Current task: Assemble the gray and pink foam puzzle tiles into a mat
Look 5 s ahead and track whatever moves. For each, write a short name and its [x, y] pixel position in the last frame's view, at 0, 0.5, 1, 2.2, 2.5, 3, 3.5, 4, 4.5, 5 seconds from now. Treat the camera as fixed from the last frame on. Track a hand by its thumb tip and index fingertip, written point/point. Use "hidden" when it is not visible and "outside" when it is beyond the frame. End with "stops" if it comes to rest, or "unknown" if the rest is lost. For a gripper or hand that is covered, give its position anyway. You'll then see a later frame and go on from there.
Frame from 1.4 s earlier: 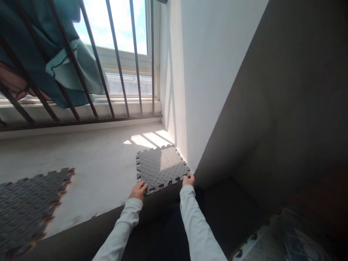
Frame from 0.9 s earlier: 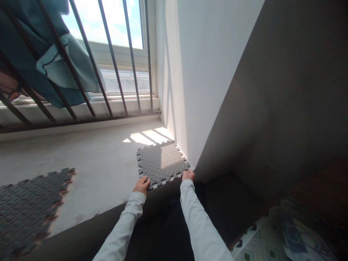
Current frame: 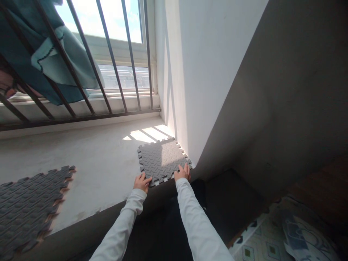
gray foam puzzle tile: [28, 207] [28, 207] outside [105, 182] [106, 181] [107, 181] [108, 182] [105, 182] [108, 179] [107, 178]
left hand: [146, 183]/[151, 178] [106, 201]/[110, 187] [37, 234]/[57, 214] [143, 183]/[147, 177] [143, 183]/[147, 178] [144, 179]/[147, 179] [143, 182]/[145, 181] [141, 173]/[144, 170] [142, 173]/[144, 172] [141, 175]/[143, 167]

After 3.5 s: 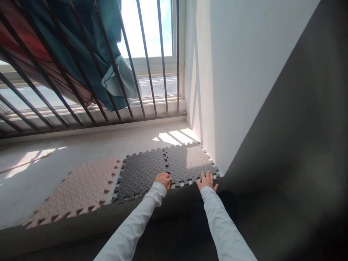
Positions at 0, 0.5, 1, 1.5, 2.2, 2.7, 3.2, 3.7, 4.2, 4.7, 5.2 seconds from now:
pink foam puzzle tile: [80, 189] [80, 189] [80, 189] [80, 189] [80, 189] [80, 189] [80, 189] [80, 189] [80, 189] [83, 185] [147, 161]
left hand: [169, 180]/[171, 180] [167, 172]/[169, 169] [168, 172]/[170, 171] [167, 173]/[169, 166] [171, 165]/[169, 160] [169, 160]/[167, 155] [169, 154]/[167, 150] [156, 181]/[150, 173] [109, 205]/[112, 193] [102, 191]/[104, 188] [172, 161]/[172, 156]

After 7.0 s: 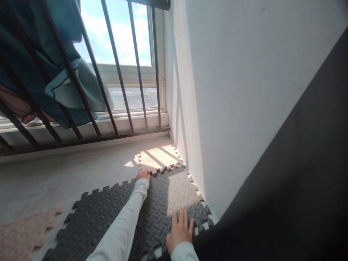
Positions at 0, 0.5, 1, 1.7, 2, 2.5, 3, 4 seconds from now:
left hand: [148, 174]/[148, 174] [148, 177]/[149, 176] [149, 176]/[150, 175] [155, 180]/[152, 173] [161, 178]/[157, 173] [174, 178]/[166, 169] [180, 173]/[177, 166] [159, 168]/[149, 166]

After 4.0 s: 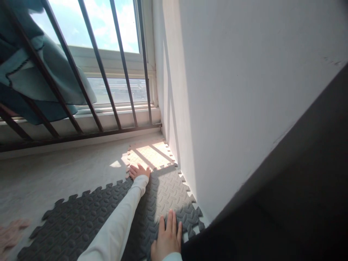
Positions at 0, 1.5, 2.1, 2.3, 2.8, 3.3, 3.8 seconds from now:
left hand: [149, 167]/[139, 165] [147, 181]/[147, 173] [167, 173]/[164, 166] [173, 171]/[167, 165] [163, 172]/[154, 167] [143, 178]/[138, 171] outside
right hand: [153, 241]/[162, 217] [152, 238]/[161, 216] [151, 238]/[161, 216] [151, 239]/[161, 216] [151, 240]/[161, 217] [154, 238]/[161, 217] [161, 231]/[164, 214]

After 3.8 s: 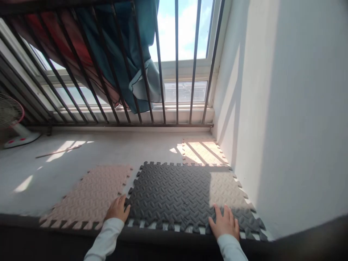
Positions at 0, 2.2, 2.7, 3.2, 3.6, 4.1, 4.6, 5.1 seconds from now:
pink foam puzzle tile: [92, 194] [167, 151] stops
left hand: [128, 204]/[126, 195] [184, 161]/[184, 158] unknown

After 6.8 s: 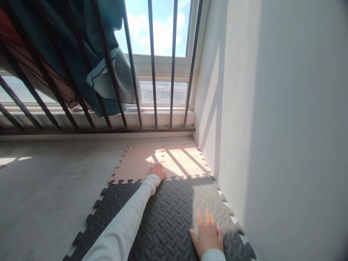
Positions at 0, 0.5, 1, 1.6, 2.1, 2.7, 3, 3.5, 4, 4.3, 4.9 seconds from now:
gray foam puzzle tile: [197, 215] [197, 215] [197, 215] [197, 215] [197, 215] [197, 215] [197, 215] [197, 215] [198, 217] [197, 222] [200, 231]
gray foam puzzle tile: [122, 220] [122, 220] [122, 220] [122, 220] [122, 220] [122, 220] [122, 220] [122, 220] [121, 226] [117, 234] [119, 234]
left hand: [165, 172]/[163, 166] [165, 163]/[163, 160] [166, 156]/[165, 154] [169, 155]/[169, 150] [168, 172]/[164, 166] [148, 186]/[141, 178] [129, 186]/[128, 182] outside/[143, 238] outside/[160, 259] outside outside/[145, 245]
right hand: [197, 230]/[198, 212] [194, 219]/[198, 206] [191, 217]/[197, 206] [191, 221]/[196, 208] [193, 217]/[198, 206] [196, 218]/[201, 205] [193, 234]/[198, 221] outside/[191, 243] outside/[180, 259] outside outside/[191, 254]

